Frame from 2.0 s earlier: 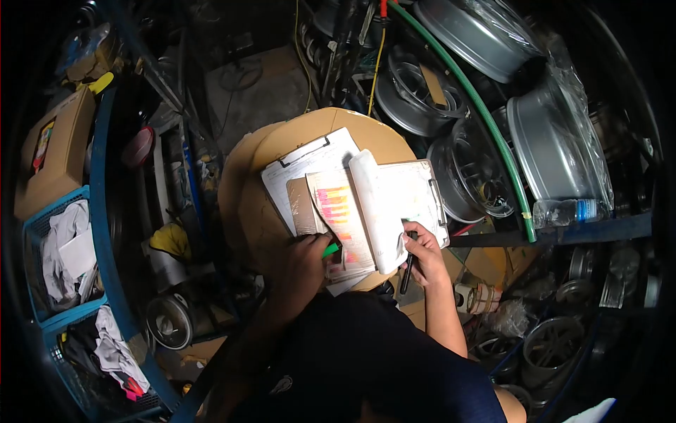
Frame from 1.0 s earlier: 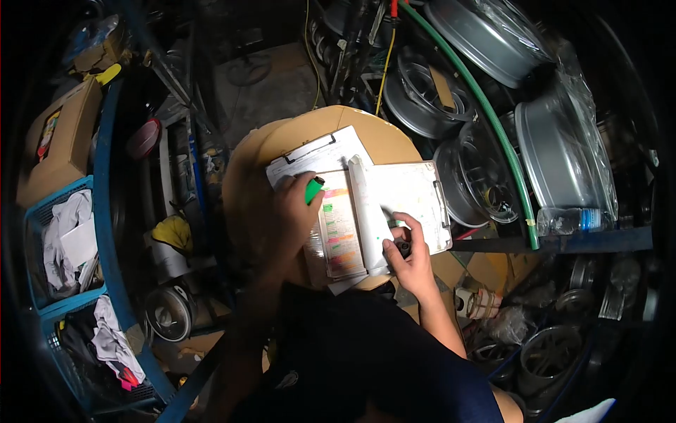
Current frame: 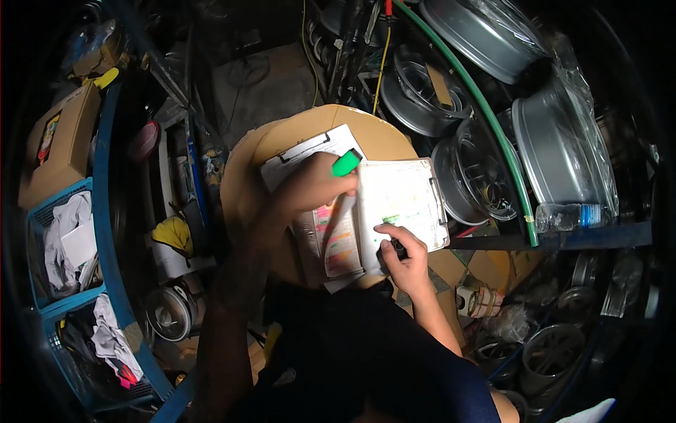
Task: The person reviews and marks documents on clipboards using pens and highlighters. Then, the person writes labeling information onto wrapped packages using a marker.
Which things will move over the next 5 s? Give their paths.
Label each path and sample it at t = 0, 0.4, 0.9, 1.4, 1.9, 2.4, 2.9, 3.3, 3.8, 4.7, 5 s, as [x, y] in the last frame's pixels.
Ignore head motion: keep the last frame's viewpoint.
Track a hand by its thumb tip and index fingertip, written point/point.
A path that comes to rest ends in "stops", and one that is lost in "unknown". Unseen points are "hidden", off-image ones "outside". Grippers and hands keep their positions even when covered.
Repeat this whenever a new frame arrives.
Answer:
green highlighter and pink pen: [345, 163] [365, 153] [300, 170] [300, 174] [296, 176] [301, 184] [302, 189] [305, 189] [346, 211] [334, 238] [323, 230]
black marker: [399, 249] [399, 246] [399, 243] [403, 241] [413, 240] [414, 242] [405, 239] [399, 239] [389, 242] stops
left hand: [353, 181]/[354, 184] [375, 172]/[371, 179] [312, 186]/[299, 168] [312, 191]/[302, 169] [307, 183]/[301, 170] [312, 188]/[307, 176] [312, 191]/[310, 181] [314, 191]/[312, 181] [348, 211]/[352, 194] [340, 243]/[332, 225] [337, 241]/[334, 216]
right hand: [383, 242]/[380, 227] [371, 246]/[364, 230] [388, 234]/[381, 225] [390, 236]/[385, 227] [394, 237]/[394, 222] [391, 238]/[394, 223] [385, 234]/[386, 221] [380, 236]/[380, 223] [368, 240]/[373, 223] [371, 238]/[363, 207] [378, 237]/[367, 219]

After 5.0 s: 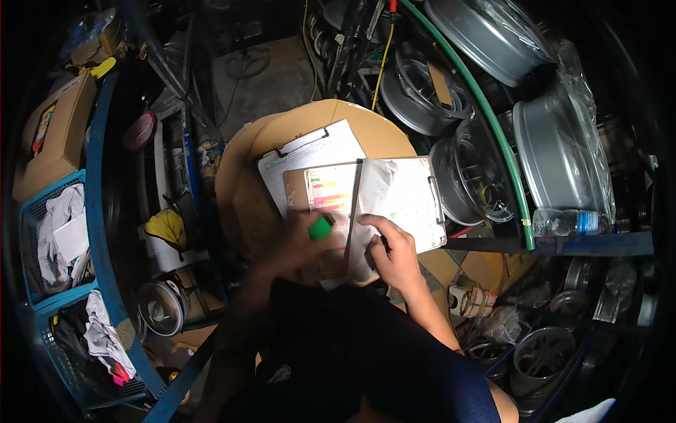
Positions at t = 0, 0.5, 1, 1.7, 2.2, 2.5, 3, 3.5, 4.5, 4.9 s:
green highlighter and pink pen: [320, 227] [309, 202] [316, 208] [324, 201] [320, 214] [357, 232] [344, 225] [328, 215] [340, 231] [347, 232]
black marker: [384, 243] [386, 245] [386, 240] [373, 206] [396, 217] [390, 215] [381, 209] [382, 207] [393, 252] [394, 257]
left hand: [334, 239]/[331, 213] [316, 208]/[313, 182] [336, 208]/[328, 208] [347, 211]/[334, 208] [334, 222]/[323, 208] [355, 237]/[354, 220] [354, 228]/[348, 207] [347, 226]/[334, 212] [353, 236]/[341, 210] [349, 240]/[349, 212]
right hand: [375, 237]/[365, 218] [371, 234]/[370, 226] [366, 230]/[368, 224] [360, 204]/[363, 204] [379, 210]/[380, 208] [373, 208]/[374, 208] [363, 205]/[366, 203] [358, 204]/[361, 203] [363, 209]/[365, 211] [371, 210]/[372, 221]

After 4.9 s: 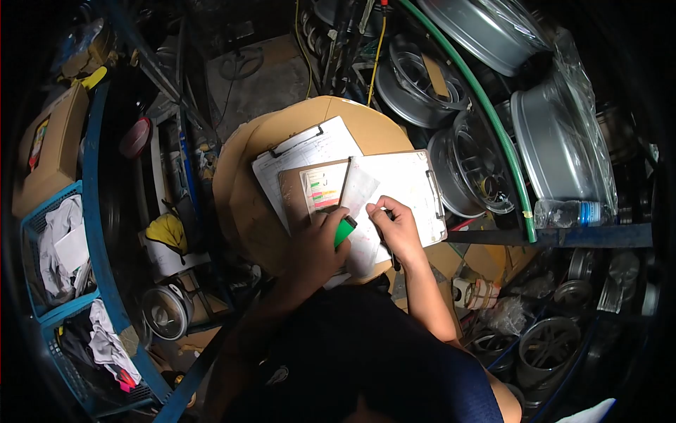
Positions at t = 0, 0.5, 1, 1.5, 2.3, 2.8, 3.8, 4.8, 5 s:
brown clipboard with highlighted papers: [362, 210] [363, 208] [360, 212] [361, 213] [363, 212] [363, 215] [333, 253] [59, 302] [61, 279]
green highlighter and pink pen: [344, 231] [367, 236] [310, 216] [320, 221] [342, 220] [327, 218] [226, 267] [108, 324] [110, 275]
black marker: [393, 254] [390, 231] [417, 255] [418, 257] [427, 260] hidden hidden [366, 277] [366, 263]
left hand: [347, 239]/[345, 210] [362, 241]/[369, 216] [318, 223]/[303, 188] [325, 228]/[315, 191] [337, 228]/[327, 191] [333, 222]/[323, 196] [257, 271]/[256, 243] [86, 319]/[85, 313] [80, 267]/[79, 251]
right hand: [368, 207]/[369, 218] [376, 214]/[375, 219] [414, 208]/[410, 222] [412, 211]/[412, 228] [430, 214]/[424, 225] [403, 217]/[407, 206] [498, 210]/[491, 186] [343, 283]/[334, 271] [348, 270]/[339, 252]

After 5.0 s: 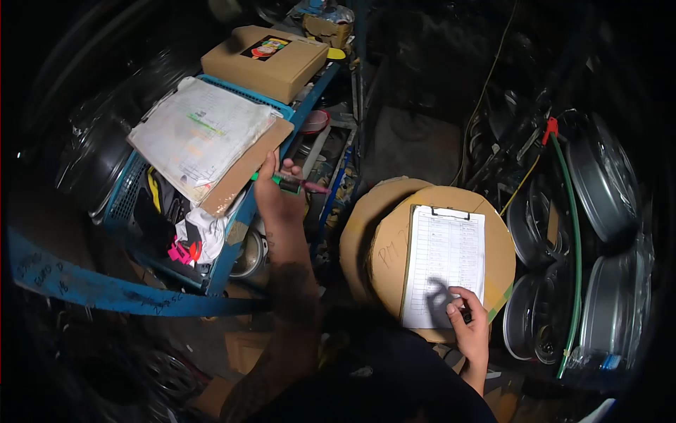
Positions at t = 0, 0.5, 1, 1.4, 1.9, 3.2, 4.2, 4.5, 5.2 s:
brown clipboard with highlighted papers: [208, 143] [213, 130] [197, 160] stops
clipboard with white form: [445, 266] [445, 266] [450, 265] [449, 265] [440, 264] [447, 265] [209, 107] [184, 98] [218, 127]
green highlighter and pink pen: [285, 182] [288, 160] [365, 217] [401, 227] [241, 192] [242, 212] stops
black marker: [464, 310] [459, 308] [489, 308] [482, 293] [427, 272] [501, 263] [509, 285] [485, 271] [481, 279]
left hand: [265, 152]/[269, 145] [258, 130]/[266, 128] [380, 210]/[383, 207] [418, 226]/[418, 226] [249, 193]/[235, 162] [387, 242]/[382, 232] [214, 133]/[184, 129] [195, 135]/[165, 133] [220, 150]/[195, 128]
right hand: [449, 308]/[452, 293] [447, 305]/[451, 290] [480, 304]/[488, 295] [473, 293]/[472, 290] [428, 292]/[436, 271] [495, 281]/[493, 271] [504, 281]/[509, 273] [476, 285]/[481, 273] [462, 289]/[479, 271]

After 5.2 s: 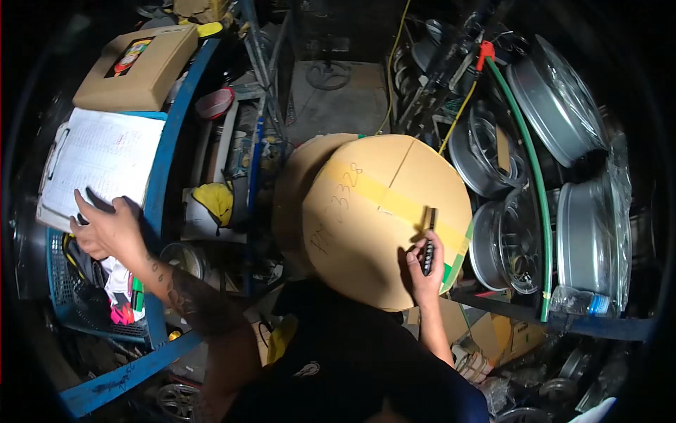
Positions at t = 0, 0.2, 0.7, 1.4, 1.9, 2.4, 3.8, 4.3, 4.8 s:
black marker: [430, 241] [417, 246] [435, 243] [369, 260] [373, 190] [356, 220] [383, 202] [399, 187] [406, 183]
round cardboard-wrapped package: [387, 222] [387, 222] [386, 222] [370, 229] stops
left hand: [107, 197]/[75, 190] [112, 184]/[98, 172] [365, 241]/[352, 207] [351, 285]/[339, 282] [338, 284]/[326, 283] [342, 285]/[332, 283] [362, 284]/[352, 279] stops
right hand: [410, 256]/[425, 232] [410, 259]/[414, 239] [444, 232]/[432, 234] [367, 247]/[359, 257] [358, 199]/[358, 193] [343, 231]/[343, 228] [368, 205]/[370, 207] [379, 186]/[381, 190] [386, 184]/[387, 187]

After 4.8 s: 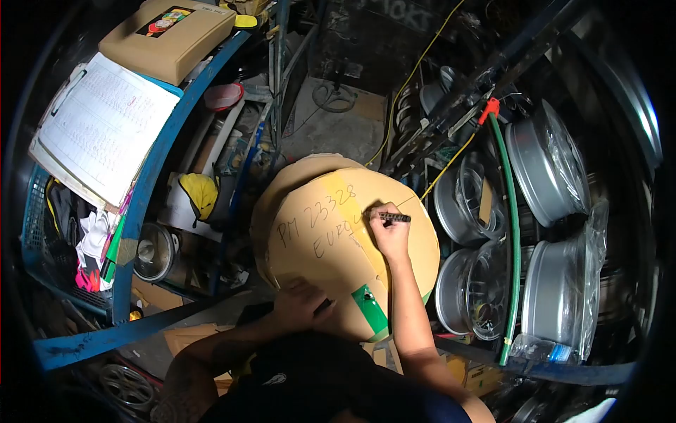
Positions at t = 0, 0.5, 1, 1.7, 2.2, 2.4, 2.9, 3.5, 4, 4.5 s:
black marker: [392, 217] [397, 214] [404, 208] [430, 225] [433, 237] [426, 236] [436, 235] [339, 287] [254, 274] [137, 263]
left hand: [332, 305]/[324, 298] [331, 306]/[322, 300] [333, 305]/[323, 301] [333, 305]/[325, 299] [331, 306]/[325, 299] [334, 305]/[323, 302] [333, 306]/[322, 303] [303, 311]/[298, 295] [257, 303]/[251, 274] [241, 343]/[242, 336]
right hand: [374, 214]/[374, 217] [382, 210]/[382, 214] [387, 205]/[389, 208] [411, 216]/[408, 221] [414, 230]/[413, 237] [411, 224]/[409, 229] [423, 223]/[419, 230] [319, 292]/[322, 283] [235, 298]/[236, 292] [154, 286]/[140, 247]

